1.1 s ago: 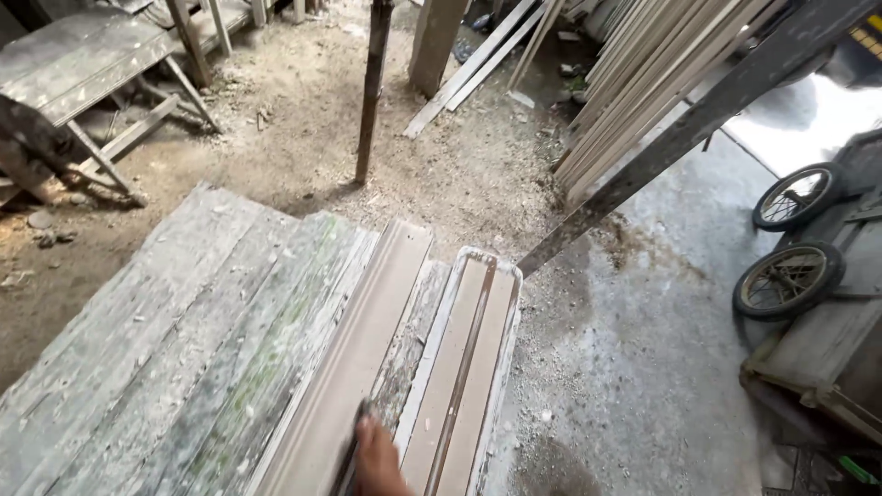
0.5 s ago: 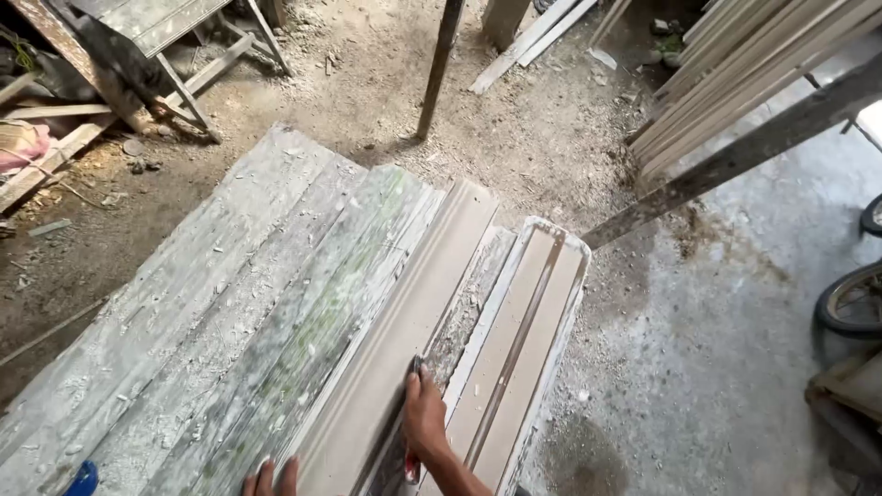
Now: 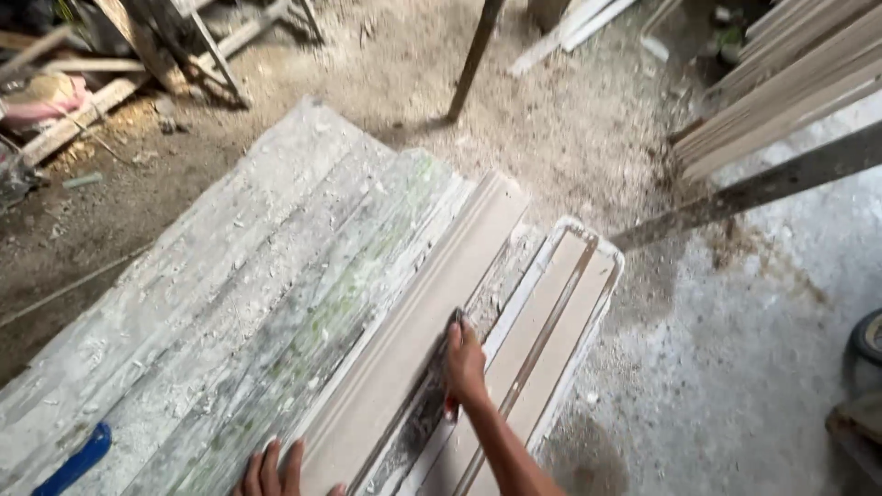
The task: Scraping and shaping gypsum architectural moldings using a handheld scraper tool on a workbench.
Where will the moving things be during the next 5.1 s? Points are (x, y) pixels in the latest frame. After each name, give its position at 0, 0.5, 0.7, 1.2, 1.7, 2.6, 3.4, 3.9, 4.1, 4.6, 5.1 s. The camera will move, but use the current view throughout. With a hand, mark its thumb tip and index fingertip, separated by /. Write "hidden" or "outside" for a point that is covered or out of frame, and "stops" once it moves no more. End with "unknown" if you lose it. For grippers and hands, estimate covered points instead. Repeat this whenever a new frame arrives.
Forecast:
red-handled metal scraper: (453, 361) (493, 282) (526, 227) (496, 281) (466, 336) (432, 417) (452, 355) (438, 408) (479, 341) (476, 356) (460, 396)
right hand: (467, 305)/(475, 303) (503, 247)/(498, 256) (521, 212)/(512, 229) (508, 240)/(498, 257) (485, 311)/(470, 313) (438, 382)/(446, 370) (475, 320)/(465, 326) (450, 355)/(460, 348) (473, 319)/(474, 318) (479, 308)/(490, 307) (465, 351)/(473, 349)

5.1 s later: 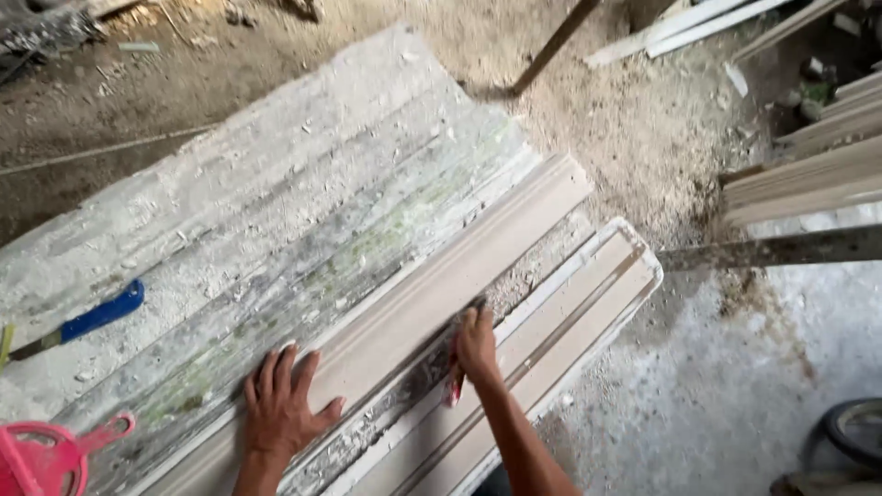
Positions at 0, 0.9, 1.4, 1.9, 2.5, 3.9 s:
red-handled metal scraper: (463, 350) (543, 256) (528, 273) (508, 302) (503, 352) (584, 205)
left hand: (338, 399)/(313, 353) (338, 400)/(312, 354) (339, 399)/(313, 353) (351, 398)/(324, 354) (359, 398)/(331, 352) (550, 174)/(529, 152)
right hand: (479, 309)/(485, 309) (546, 243)/(537, 243) (546, 251)/(530, 251) (527, 280)/(516, 278) (518, 316)/(501, 317) (591, 199)/(569, 206)

